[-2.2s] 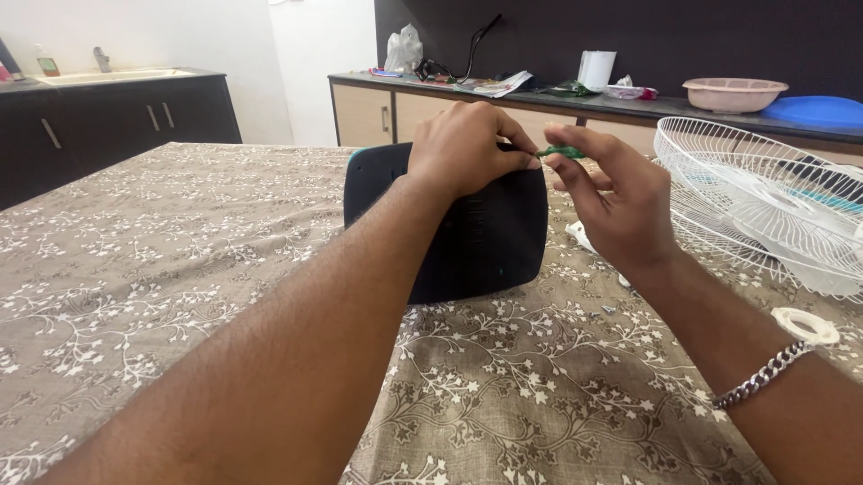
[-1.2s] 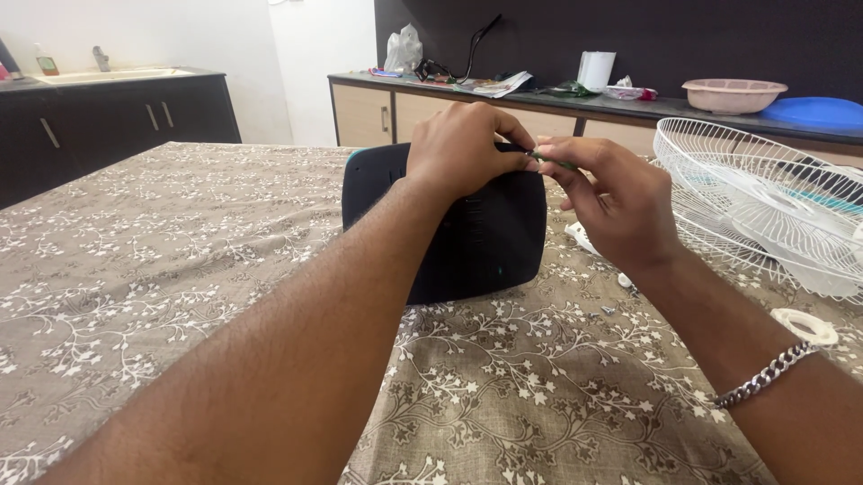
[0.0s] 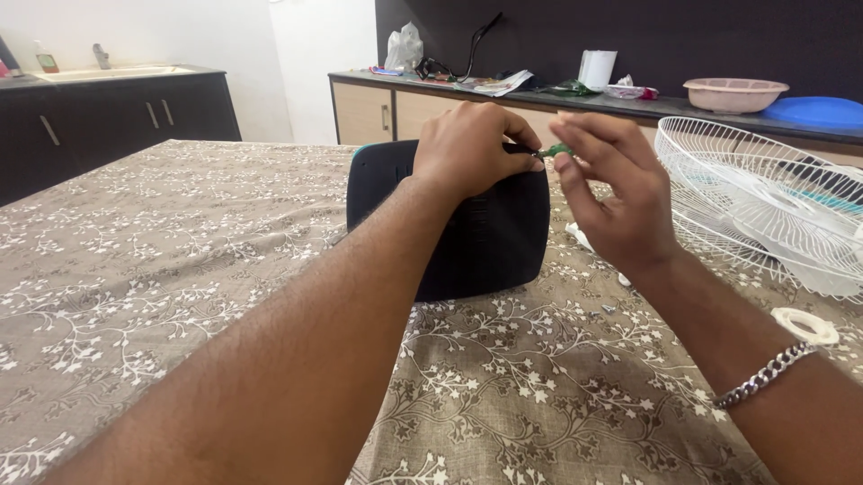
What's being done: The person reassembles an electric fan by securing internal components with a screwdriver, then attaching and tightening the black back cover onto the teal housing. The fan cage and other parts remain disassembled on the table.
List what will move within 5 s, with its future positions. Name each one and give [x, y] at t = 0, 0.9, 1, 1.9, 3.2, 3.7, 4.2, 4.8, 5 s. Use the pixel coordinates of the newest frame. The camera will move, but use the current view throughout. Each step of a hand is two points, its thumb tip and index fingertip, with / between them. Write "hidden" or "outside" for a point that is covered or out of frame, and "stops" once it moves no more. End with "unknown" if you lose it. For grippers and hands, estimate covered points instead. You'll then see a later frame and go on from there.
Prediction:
right hand: [559, 157]/[550, 127] [557, 165]/[549, 145] [557, 168]/[551, 131] [572, 162]/[563, 136] [561, 165]/[564, 122] [578, 168]/[575, 124] [562, 154]/[567, 143] [566, 166]/[565, 157] [558, 164]/[570, 153]

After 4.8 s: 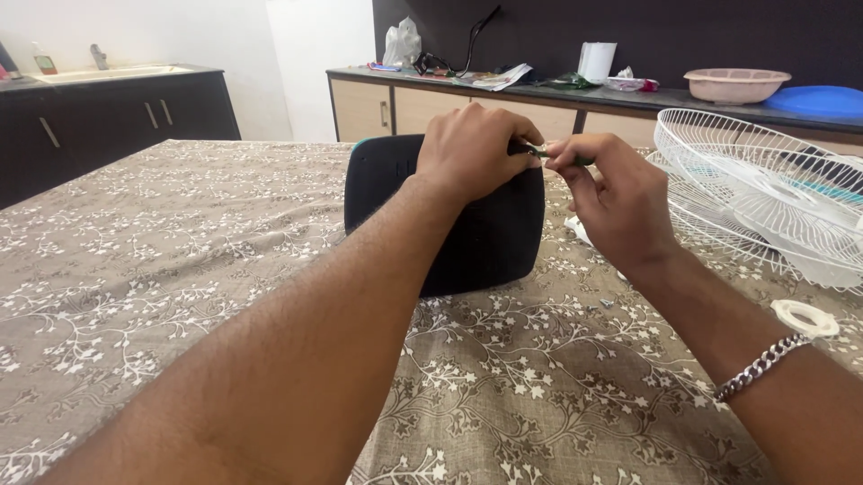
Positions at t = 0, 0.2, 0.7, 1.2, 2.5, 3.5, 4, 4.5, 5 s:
black and teal fan base: [458, 220] [459, 219] [465, 221] [466, 221] [449, 218] [449, 166] [446, 169] [429, 174] [432, 174]
green screwdriver: [561, 156] [568, 155] [561, 155] [574, 150] [602, 283] [559, 224] [576, 227] [577, 235] [574, 234]
small silver screw: hidden hidden hidden hidden [532, 156] [541, 126] [529, 111] [501, 95] [509, 101]
left hand: [532, 162]/[532, 141] [536, 158]/[536, 141] [532, 163]/[527, 153] [535, 163]/[531, 155] [397, 226]/[336, 209] [382, 198]/[388, 206] [469, 212]/[440, 216] [484, 218]/[450, 208] [479, 220]/[462, 214]
right hand: [562, 162]/[562, 153] [554, 160]/[567, 149] [561, 164]/[555, 136] [567, 154]/[578, 144] [586, 321]/[596, 318] [539, 221]/[534, 238] [554, 223]/[544, 233] [540, 231]/[543, 232] [541, 232]/[534, 229]

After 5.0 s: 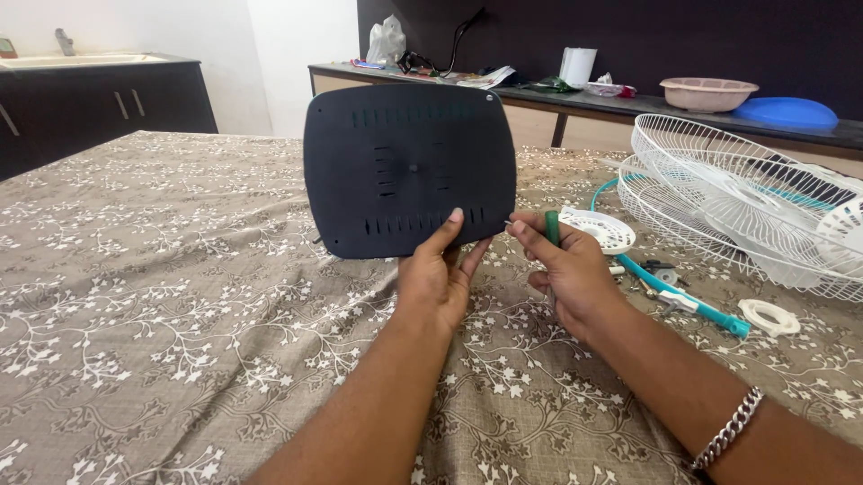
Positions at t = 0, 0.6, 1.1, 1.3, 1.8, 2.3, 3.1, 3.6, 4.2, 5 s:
green screwdriver: [553, 232] [550, 233] [550, 235] [552, 234] [545, 237] [539, 241] [533, 243] [537, 239] [541, 243] [583, 194]
small silver screw: [489, 97] [501, 102] [506, 104] [498, 98] [504, 101] [512, 108] [498, 104] [503, 105] [503, 104] [498, 99]
left hand: [459, 216]/[442, 211] [465, 220]/[453, 214] [467, 220]/[451, 213] [466, 218]/[448, 212] [468, 217]/[448, 213] [455, 210]/[418, 208] [449, 208]/[420, 214] [453, 209]/[420, 213] [455, 206]/[420, 211] [483, 220]/[429, 213]
right hand: [521, 229]/[514, 227] [516, 229]/[513, 233] [510, 228]/[510, 230] [512, 231]/[512, 213] [504, 239]/[512, 220] [499, 238]/[501, 216] [501, 241]/[505, 228] [498, 239]/[505, 229] [500, 241]/[501, 220] [570, 195]/[567, 197]

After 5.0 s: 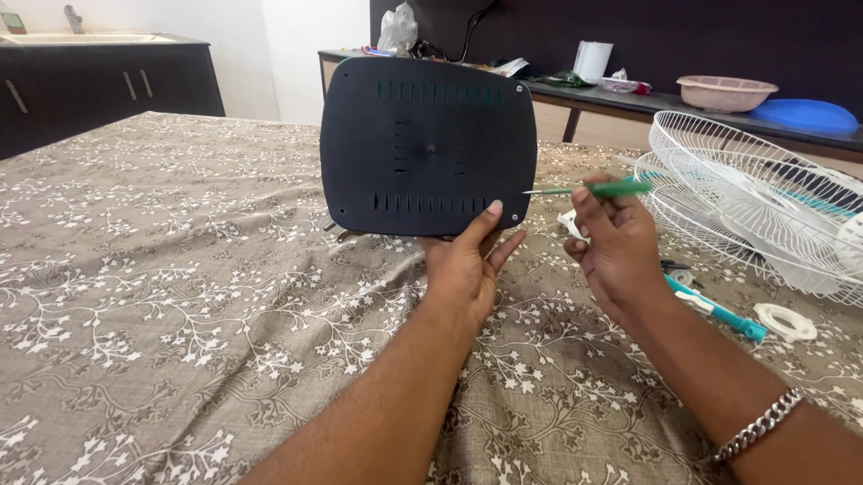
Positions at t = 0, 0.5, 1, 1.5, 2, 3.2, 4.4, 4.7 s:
green screwdriver: [601, 190] [592, 197] [573, 199] [562, 204] [559, 204] [559, 207] [566, 209] [568, 209]
left hand: [498, 213]/[441, 204] [506, 216]/[471, 206] [508, 217]/[476, 201] [508, 220]/[475, 209] [507, 216]/[479, 208] [504, 223]/[471, 207] [504, 219]/[467, 206] [500, 217]/[462, 207]
right hand: [588, 191]/[585, 193] [565, 204]/[575, 193] [547, 216]/[564, 189] [561, 207]/[563, 174] [551, 211]/[555, 176] [561, 214]/[566, 165] [559, 220]/[562, 192] [555, 223]/[568, 178]

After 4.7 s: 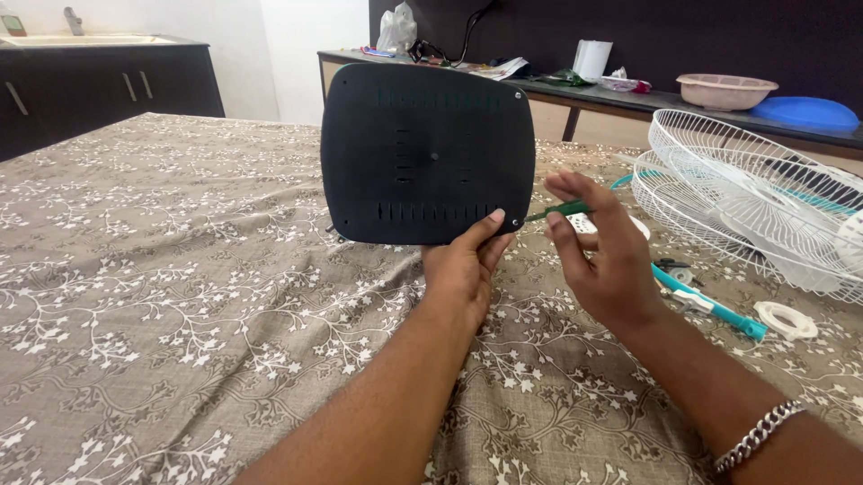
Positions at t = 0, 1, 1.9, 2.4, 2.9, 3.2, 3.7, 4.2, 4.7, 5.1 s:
black and teal fan base: [431, 156] [432, 158] [435, 158] [429, 152] [415, 153] [440, 155] [501, 175] [478, 200] [450, 150] [453, 150]
green screwdriver: [565, 209] [555, 211] [570, 206] [617, 202] [609, 276] [579, 273] [565, 272] [552, 273] [532, 242] [464, 218]
small silver screw: [518, 94] [519, 97] [522, 102] [513, 94] [489, 77] [522, 98] [582, 164] [560, 151] [494, 59] [484, 56]
small silver screw: [515, 222] [515, 223] [516, 226] [510, 217] [508, 200] [519, 219] [537, 263] [542, 216] [548, 167] [551, 157]
left hand: [498, 217]/[460, 208] [499, 218]/[468, 207] [497, 219]/[465, 207] [434, 186]/[446, 207] [421, 191]/[410, 204] [444, 190]/[420, 194] [442, 185]/[416, 197] [432, 208]/[413, 212] [390, 179]/[403, 192] [396, 187]/[413, 194]
right hand: [553, 223]/[565, 178] [551, 225]/[552, 178] [544, 211]/[570, 192] [593, 209]/[590, 204] [585, 307]/[595, 305] [561, 291]/[573, 292] [549, 287]/[564, 280] [553, 292]/[556, 275] [531, 256]/[525, 268] [451, 231]/[441, 231]

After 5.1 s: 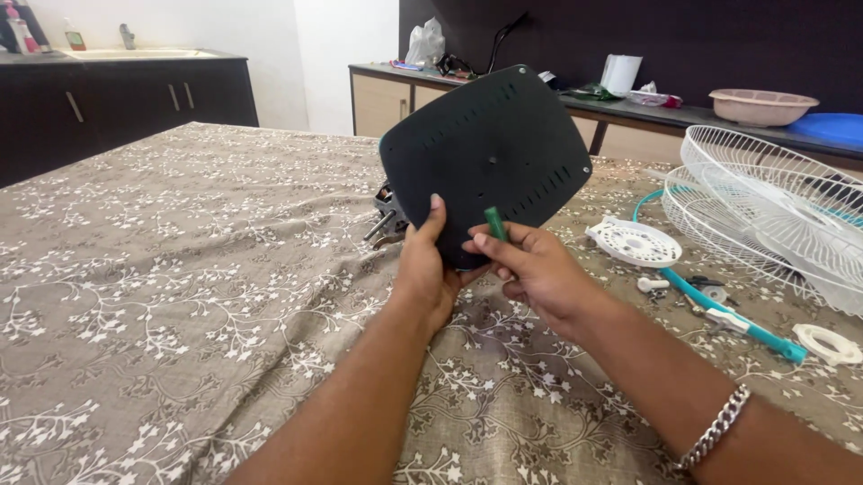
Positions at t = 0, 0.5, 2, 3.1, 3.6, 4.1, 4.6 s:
green screwdriver: [498, 228] [493, 241] [491, 259] [489, 261] [495, 260] [552, 227] [534, 216]
right hand: [485, 240]/[474, 241] [479, 251]/[467, 252] [469, 264]/[456, 244] [468, 267]/[472, 252] [472, 265]/[463, 243] [518, 215]/[505, 234] [526, 218]/[518, 212]

